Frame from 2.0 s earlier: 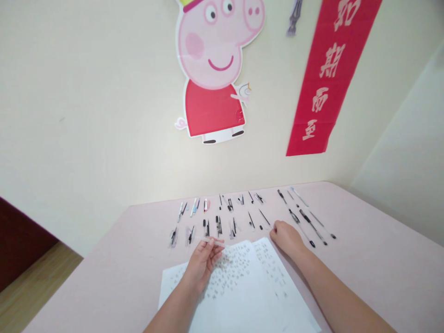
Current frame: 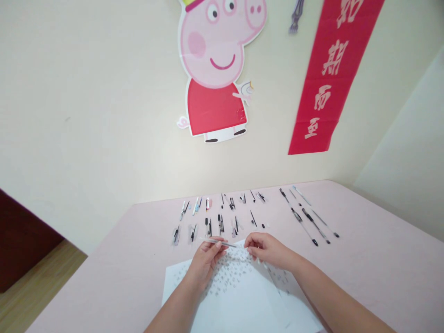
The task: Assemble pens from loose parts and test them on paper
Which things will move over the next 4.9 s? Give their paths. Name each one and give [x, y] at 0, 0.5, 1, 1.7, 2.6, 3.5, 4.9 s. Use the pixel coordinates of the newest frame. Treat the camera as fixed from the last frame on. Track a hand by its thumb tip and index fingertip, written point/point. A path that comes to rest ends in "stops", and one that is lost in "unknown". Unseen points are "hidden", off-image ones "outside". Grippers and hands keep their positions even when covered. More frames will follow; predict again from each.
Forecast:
small black pen end plug: [263, 226] [263, 226] [263, 226] [264, 226] [255, 225] [239, 243] [239, 243]
right hand: [249, 252]/[246, 251] [243, 253]/[239, 246] [242, 252]/[240, 245] [268, 226]/[263, 225] [258, 229]/[252, 225] [242, 247]/[238, 245] [241, 246]/[238, 247]

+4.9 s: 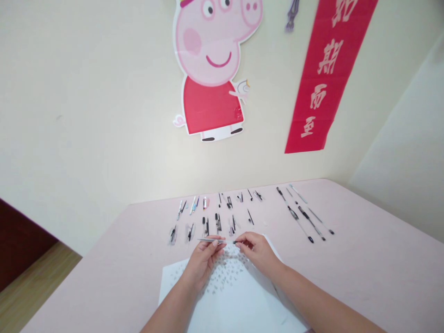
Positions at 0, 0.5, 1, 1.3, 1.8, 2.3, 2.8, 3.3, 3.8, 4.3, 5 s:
right hand: [238, 244]/[235, 246] [237, 244]/[237, 247] [236, 243]/[239, 252] [237, 245]/[238, 251] [238, 246]/[236, 248] [237, 247]/[235, 248] [238, 247]/[237, 250] [238, 242]/[242, 259] [238, 243]/[240, 255] [238, 245]/[239, 251] [238, 243]/[241, 256]

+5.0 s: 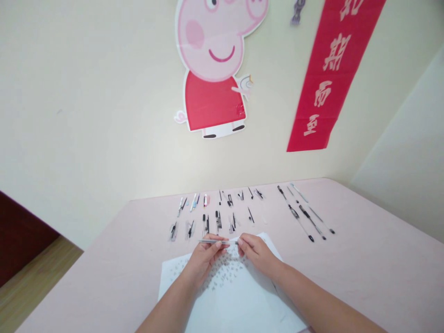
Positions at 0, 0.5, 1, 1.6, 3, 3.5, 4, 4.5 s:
clear pen barrel: [219, 242] [219, 242] [218, 242] [218, 242] [218, 242] [223, 255] [238, 272] [256, 243]
left hand: [222, 242]/[221, 240] [222, 242]/[222, 240] [223, 242]/[222, 240] [223, 242]/[222, 240] [222, 242]/[222, 242] [224, 246]/[226, 254] [236, 264]/[235, 275] [229, 262]/[235, 257]
right hand: [238, 240]/[240, 254] [238, 241]/[240, 251] [238, 243]/[240, 250] [238, 242]/[240, 252] [238, 250]/[241, 258] [239, 249]/[231, 246] [237, 256]/[227, 252] [243, 249]/[241, 257]

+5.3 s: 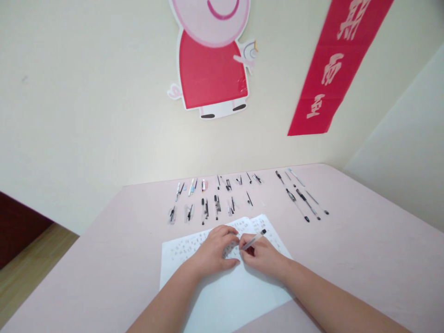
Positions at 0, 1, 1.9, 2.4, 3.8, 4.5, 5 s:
clear pen barrel: [253, 240] [252, 242] [253, 240] [254, 239] [253, 239] [259, 231] [261, 241]
left hand: [236, 264]/[242, 245] [236, 263]/[242, 245] [236, 264]/[242, 245] [238, 265]/[242, 246] [240, 265]/[242, 245] [236, 252]/[235, 244] [235, 246]/[219, 246]
right hand: [245, 252]/[241, 253] [245, 252]/[241, 253] [246, 251]/[242, 253] [246, 251]/[243, 252] [248, 250]/[244, 251] [246, 239]/[245, 242] [247, 234]/[241, 230]

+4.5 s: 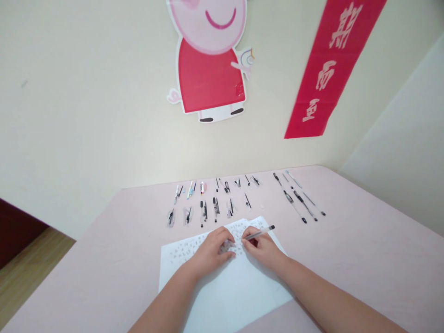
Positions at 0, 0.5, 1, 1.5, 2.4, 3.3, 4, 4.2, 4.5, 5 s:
clear pen barrel: [258, 233] [260, 243] [272, 221] [262, 219] [243, 254] [256, 249] [250, 243] [250, 241] stops
clear pen cap: [261, 203] [261, 203] [261, 203] [260, 205] [228, 225] [227, 228] [231, 235] stops
left hand: [235, 254]/[234, 246] [234, 248]/[218, 248] [233, 248]/[221, 251] [230, 245]/[222, 252] [226, 228]/[232, 225] [226, 232]/[230, 228] [227, 238]/[236, 233] stops
right hand: [245, 241]/[244, 244] [246, 236]/[240, 232] [265, 212]/[259, 206] [258, 216]/[255, 207] [240, 249]/[226, 234] [243, 245]/[235, 241] [242, 244]/[238, 243] [240, 242]/[239, 242] stops

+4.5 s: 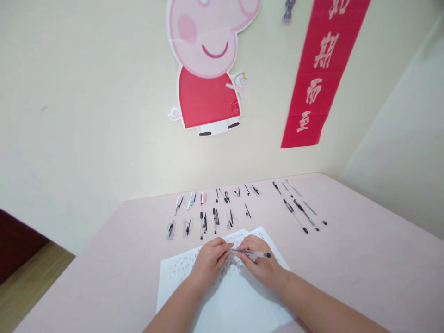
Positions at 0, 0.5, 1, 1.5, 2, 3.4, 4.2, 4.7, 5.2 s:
clear pen barrel: [249, 253] [249, 250] [250, 249] [243, 241] [230, 236] [270, 194] [270, 192] stops
left hand: [230, 252]/[237, 246] [229, 253]/[237, 247] [230, 255]/[238, 248] [224, 245]/[230, 242] [211, 237]/[215, 229] [225, 251]/[230, 246] stops
right hand: [238, 254]/[238, 254] [238, 251]/[238, 253] [239, 251]/[238, 252] [245, 240]/[245, 243] [245, 239]/[239, 237] [276, 200]/[274, 200] [275, 200]/[274, 201] [264, 198]/[264, 198] [258, 197]/[259, 195]

